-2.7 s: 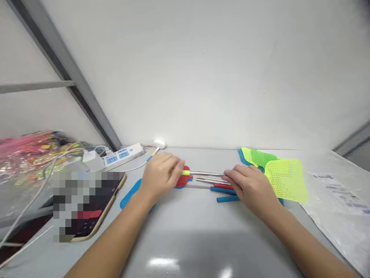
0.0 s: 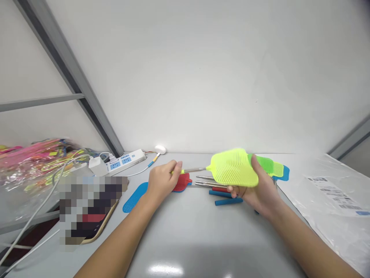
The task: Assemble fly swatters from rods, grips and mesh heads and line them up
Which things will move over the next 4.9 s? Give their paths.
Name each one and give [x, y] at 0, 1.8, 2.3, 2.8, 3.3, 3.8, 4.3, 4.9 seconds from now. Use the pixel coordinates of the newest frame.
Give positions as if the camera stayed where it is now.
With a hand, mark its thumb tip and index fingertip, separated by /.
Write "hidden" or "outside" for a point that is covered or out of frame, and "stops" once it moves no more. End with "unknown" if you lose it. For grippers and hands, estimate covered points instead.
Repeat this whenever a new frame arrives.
neon yellow fly swatter: [206, 168] [264, 175] [258, 175] stops
left hand: [179, 164]/[174, 176] [267, 183]/[258, 190] [267, 185]/[257, 192] [264, 181]/[250, 190] [198, 180]/[193, 187] [219, 218]/[218, 209] [221, 217]/[220, 210] [219, 211]/[216, 209]
right hand: [249, 156]/[228, 162] [193, 221]/[187, 215] unknown

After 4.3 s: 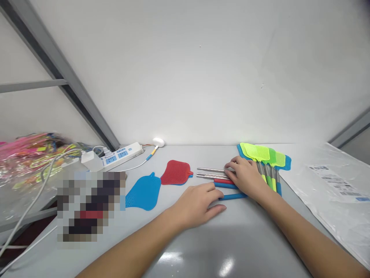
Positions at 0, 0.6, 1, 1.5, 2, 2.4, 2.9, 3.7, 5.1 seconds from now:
telescopic metal rod: [217, 171] [219, 169] [238, 149] [251, 161] [254, 166] [250, 166] [228, 164] [191, 178] hidden
blue handle grip: [232, 197] [230, 197] [211, 184] [213, 191] [215, 193] [215, 195] [210, 191] [199, 202] hidden
left hand: [224, 209]/[223, 201] [221, 203]/[219, 200] [215, 187]/[212, 186] [219, 196]/[214, 192] [223, 199]/[217, 193] [226, 201]/[219, 194] [217, 193]/[211, 192] [191, 176]/[198, 172] [261, 181]/[236, 184]
right hand: [228, 169]/[225, 169] [227, 167]/[227, 171] [231, 159]/[229, 166] [234, 169]/[226, 181] [225, 180]/[221, 188] [223, 182]/[219, 192] [214, 191]/[212, 181] [197, 212]/[205, 214] [204, 205]/[195, 196]

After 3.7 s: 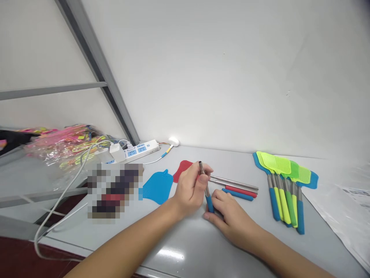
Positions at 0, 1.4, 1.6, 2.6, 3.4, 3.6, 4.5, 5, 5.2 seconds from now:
telescopic metal rod: [204, 179] hidden hidden [239, 181] [226, 173] [219, 176] [228, 174] [206, 174] [202, 181]
blue handle grip: [210, 204] hidden hidden hidden hidden hidden [229, 190] [227, 194] [229, 197]
blue mesh swatter head: [158, 187] [158, 187] [158, 187] [158, 187] [158, 187] [158, 187] [158, 187] [161, 196] [166, 204]
left hand: [206, 177]/[212, 174] [281, 193]/[252, 192] [284, 193]/[253, 193] [268, 183]/[262, 180] [242, 170]/[243, 186] [235, 168]/[236, 184] [169, 173]/[159, 169] [170, 184]/[166, 178] [178, 188]/[180, 185]
right hand: [206, 213]/[215, 218] [214, 208]/[206, 197] [216, 208]/[207, 199] unknown

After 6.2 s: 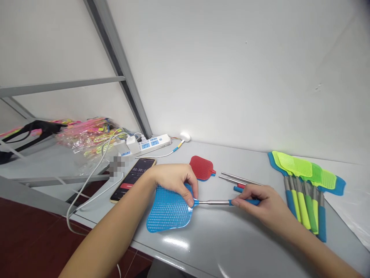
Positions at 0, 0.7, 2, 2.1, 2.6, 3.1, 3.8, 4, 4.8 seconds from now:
telescopic metal rod: [214, 202] [223, 173] [225, 186] [227, 192] [241, 199] [231, 192] [227, 183] [221, 180] [223, 180]
blue handle grip: [246, 202] [248, 189] [242, 201] [245, 206] [267, 239] [251, 229] [258, 227] [256, 228] [270, 241]
blue mesh swatter head: [171, 208] [194, 153] [201, 162] [206, 168] [218, 166] [213, 159] [202, 146] [190, 136] [189, 130]
left hand: [194, 209]/[199, 202] [195, 146]/[198, 147] [203, 155]/[206, 157] [208, 159]/[211, 163] [195, 144]/[216, 157] [231, 179]/[232, 182] [217, 162]/[220, 167] [205, 150]/[209, 156] [209, 153]/[213, 160]
right hand: [232, 201]/[238, 208] [238, 184]/[240, 186] [231, 195]/[229, 205] [229, 196]/[227, 208] [235, 185]/[231, 197] [228, 193]/[228, 207] [230, 191]/[240, 210] [228, 195]/[240, 213] [229, 187]/[239, 207]

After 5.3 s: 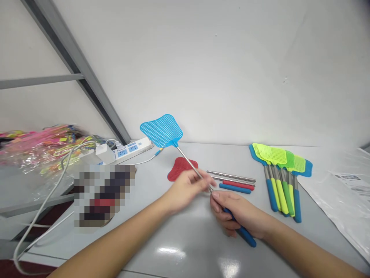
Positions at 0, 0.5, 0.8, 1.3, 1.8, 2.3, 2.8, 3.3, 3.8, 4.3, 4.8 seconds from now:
telescopic metal rod: [199, 175] [198, 172] [182, 162] [179, 165] [182, 167] [170, 158] [185, 166] [173, 159] [165, 150] [149, 147] [138, 138]
blue handle grip: [241, 229] [245, 228] [250, 231] [248, 232] [256, 231] [276, 225] [289, 257] [289, 254] [263, 243] [271, 239] [230, 207]
blue mesh swatter head: [162, 130] [153, 126] [115, 101] [109, 104] [110, 109] [48, 82] [106, 99] [73, 76] [68, 56] [40, 64] [26, 55]
left hand: [210, 176]/[214, 182] [210, 177]/[210, 183] [172, 144]/[177, 151] [218, 191]/[207, 206] [210, 180]/[196, 193] [159, 139]/[158, 159] [192, 159]/[186, 179] [162, 137]/[164, 156] [178, 151]/[186, 169] [171, 148]/[174, 174] [169, 148]/[175, 166]
right hand: [212, 192]/[218, 210] [216, 191]/[225, 208] [216, 194]/[228, 211] [213, 198]/[223, 220] [214, 192]/[228, 218] [230, 194]/[249, 218] [219, 202]/[225, 218] [222, 203]/[238, 220] [220, 217]/[236, 227] [217, 211]/[236, 223] [219, 215]/[234, 221]

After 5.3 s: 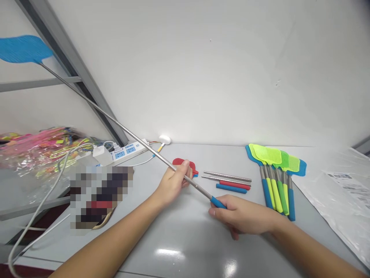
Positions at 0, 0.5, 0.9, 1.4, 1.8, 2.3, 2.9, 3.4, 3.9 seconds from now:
telescopic metal rod: [128, 132] [131, 142] [138, 143] [153, 142] [152, 148] [164, 131] [137, 154] [171, 163] [169, 176]
blue handle grip: [220, 205] [221, 208] [223, 207] [219, 205] [221, 205] [223, 198] [224, 212] [232, 216] [231, 213]
blue mesh swatter head: [23, 49] [6, 58] [20, 59] [66, 60] [65, 76] [86, 45] [22, 77] [89, 93] [83, 128]
left hand: [188, 160]/[183, 183] [148, 146]/[159, 164] [162, 148]/[167, 167] [203, 178]/[198, 199] [154, 148]/[165, 165] [203, 176]/[197, 197] [112, 133]/[129, 148] [172, 156]/[178, 175] [122, 139]/[140, 152]
right hand: [211, 212]/[223, 221] [209, 215]/[224, 220] [209, 210]/[222, 219] [205, 207]/[221, 220] [208, 212]/[219, 221] [208, 201]/[219, 212] [213, 220]/[223, 231] [211, 216]/[221, 228] [215, 218]/[224, 226]

